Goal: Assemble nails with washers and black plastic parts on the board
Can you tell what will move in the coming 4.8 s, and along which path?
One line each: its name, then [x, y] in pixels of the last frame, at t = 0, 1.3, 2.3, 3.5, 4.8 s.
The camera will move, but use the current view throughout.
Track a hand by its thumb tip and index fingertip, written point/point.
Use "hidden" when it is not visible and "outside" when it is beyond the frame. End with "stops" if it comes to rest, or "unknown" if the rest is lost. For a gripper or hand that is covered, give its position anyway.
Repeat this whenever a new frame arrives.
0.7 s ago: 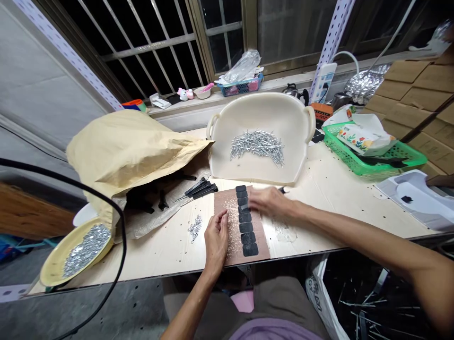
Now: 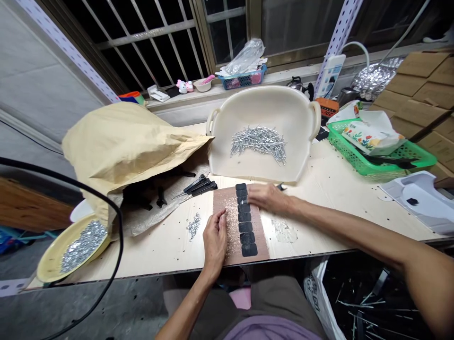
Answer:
black plastic stake with forked end: hidden hidden [183, 186] [238, 221] [269, 205]
small silver nail: hidden hidden hidden [199, 221] [243, 219]
left hand: [225, 217]/[227, 210] [221, 222]/[226, 215] [181, 225]/[187, 226] [193, 224]/[198, 218] [223, 208]/[222, 198]

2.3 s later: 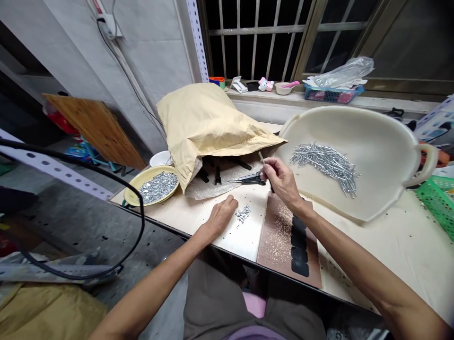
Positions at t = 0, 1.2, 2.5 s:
black plastic stake with forked end: [268, 174] [316, 231] [338, 230]
small silver nail: hidden [275, 212] [304, 230]
left hand: [237, 206]/[239, 209] [272, 212]/[271, 209] [289, 210]/[286, 199]
right hand: [267, 170]/[261, 166] [286, 218]/[283, 219] [318, 220]/[311, 225]

